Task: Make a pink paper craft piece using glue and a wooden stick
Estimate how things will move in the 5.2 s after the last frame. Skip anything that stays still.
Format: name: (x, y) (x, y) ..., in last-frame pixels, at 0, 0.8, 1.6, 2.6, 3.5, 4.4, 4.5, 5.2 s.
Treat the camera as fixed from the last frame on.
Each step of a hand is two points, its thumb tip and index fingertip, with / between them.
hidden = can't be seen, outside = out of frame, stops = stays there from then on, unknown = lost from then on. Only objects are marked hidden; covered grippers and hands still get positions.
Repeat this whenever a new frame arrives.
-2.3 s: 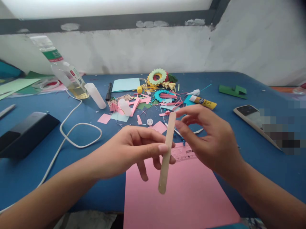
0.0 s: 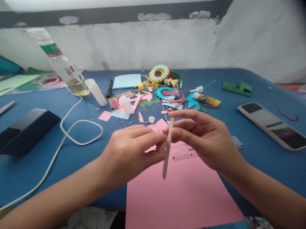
wooden craft stick: (168, 148) (171, 145) (166, 133) (165, 134) (168, 137) (164, 136) (165, 136) (168, 136)
left hand: (166, 140)/(160, 152) (165, 138)/(167, 143) (168, 141)/(177, 136) (165, 143)/(171, 143) (170, 144)/(179, 142) (163, 143)/(166, 146) (163, 143)/(169, 146) (172, 139)/(173, 140)
right hand: (170, 132)/(168, 116) (176, 126)/(174, 113) (171, 132)/(169, 134) (173, 134)/(169, 143) (176, 137)/(176, 146) (173, 136)/(169, 141) (173, 136)/(170, 143) (173, 137)/(173, 143)

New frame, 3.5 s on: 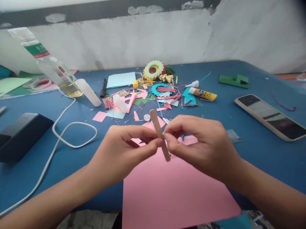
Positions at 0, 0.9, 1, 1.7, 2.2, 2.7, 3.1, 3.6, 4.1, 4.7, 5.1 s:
wooden craft stick: (160, 135) (157, 134) (157, 134) (160, 134) (159, 136) (158, 133) (163, 133) (173, 164) (167, 160) (167, 162) (166, 165)
left hand: (162, 143)/(172, 140) (156, 142)/(159, 145) (156, 142)/(162, 144) (164, 138)/(166, 139) (161, 133)/(162, 139) (158, 130)/(157, 135) (160, 136)/(162, 136) (162, 174)/(177, 172) (163, 175)/(177, 173) (161, 174)/(183, 175) (162, 181)/(167, 170)
right hand: (168, 135)/(168, 145) (166, 134)/(162, 140) (166, 134)/(163, 141) (165, 135)/(165, 142) (166, 138)/(167, 145) (170, 128)/(167, 135) (170, 120)/(174, 131) (192, 119)/(186, 127) (168, 154)/(164, 155) (168, 155)/(166, 159) (169, 153)/(164, 156)

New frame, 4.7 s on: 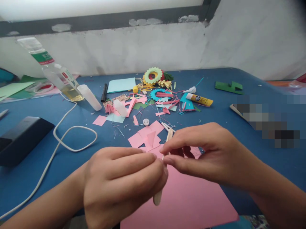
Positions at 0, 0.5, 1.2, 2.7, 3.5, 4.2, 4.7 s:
wooden craft stick: (164, 165) (164, 168) (164, 169) (163, 169) (164, 170) (167, 175) (167, 177)
left hand: (159, 177)/(178, 178) (159, 183)/(164, 174) (161, 179)/(162, 171) (153, 169)/(161, 169) (155, 172)/(165, 166) (159, 175)/(164, 174) (160, 182)/(167, 178)
right hand: (165, 159)/(163, 163) (166, 157)/(161, 160) (166, 160)/(162, 161) (177, 166)/(162, 164) (171, 162)/(162, 162) (176, 164)/(169, 174) (173, 160)/(168, 167)

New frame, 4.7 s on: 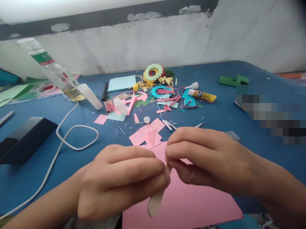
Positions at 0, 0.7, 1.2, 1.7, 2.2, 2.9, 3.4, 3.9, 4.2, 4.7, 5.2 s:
wooden craft stick: (166, 176) (169, 170) (157, 143) (160, 147) (164, 133) (157, 136) (157, 136) (155, 136) (155, 137) (160, 135) (158, 142)
left hand: (159, 180)/(166, 176) (169, 183)/(166, 179) unknown
right hand: (173, 158)/(168, 165) (205, 116)/(212, 138) (160, 145)/(148, 160) (158, 146)/(155, 161) (155, 148)/(159, 146) (155, 146)/(158, 155) (156, 146)/(158, 155) (155, 146)/(156, 154) (154, 148)/(157, 156) (153, 142)/(150, 150) (154, 145)/(152, 157)

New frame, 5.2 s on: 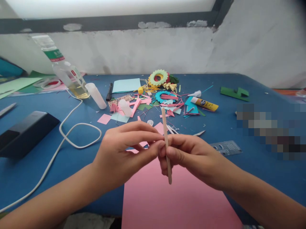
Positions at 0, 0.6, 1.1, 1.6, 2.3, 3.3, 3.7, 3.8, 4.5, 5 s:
wooden craft stick: (167, 146) (165, 147) (164, 140) (164, 139) (166, 131) (163, 130) (167, 128) (167, 128) (162, 131) (159, 133)
left hand: (162, 143)/(166, 146) (157, 140)/(161, 147) (159, 141)/(166, 148) (155, 140)/(159, 148) (149, 130)/(154, 137) (156, 135)/(160, 139) (148, 126)/(147, 143) (153, 130)/(153, 137) (158, 140)/(166, 144) (158, 142)/(168, 146)
right hand: (164, 149)/(161, 161) (159, 148)/(162, 166) (158, 148)/(158, 164) (159, 147)/(162, 163) (170, 133)/(163, 149) (161, 145)/(152, 149) (167, 139)/(164, 159) (168, 138)/(167, 157) (162, 140)/(165, 162) (164, 138)/(174, 164)

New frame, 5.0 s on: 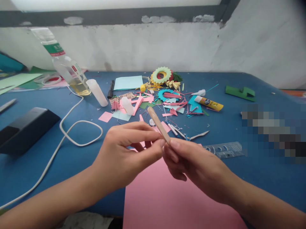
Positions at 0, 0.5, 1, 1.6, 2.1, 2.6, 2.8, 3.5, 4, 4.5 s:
wooden craft stick: (164, 132) (164, 136) (165, 134) (166, 133) (165, 135) (169, 134) (169, 135) (170, 132) (164, 140) (172, 136)
left hand: (162, 142)/(173, 147) (161, 145)/(171, 156) (166, 146)/(175, 147) (158, 140)/(167, 150) (163, 141)/(169, 149) (152, 130)/(149, 150) (152, 125)/(149, 146) (167, 135)/(170, 133) (157, 138)/(160, 146) (156, 133)/(157, 146)
right hand: (168, 138)/(180, 165) (169, 145)/(188, 164) (169, 140)/(177, 167) (165, 140)/(168, 163) (166, 139)/(174, 161) (171, 144)/(179, 161) (170, 141)/(182, 163) (171, 136)/(175, 160) (162, 144)/(164, 173) (171, 137)/(178, 164)

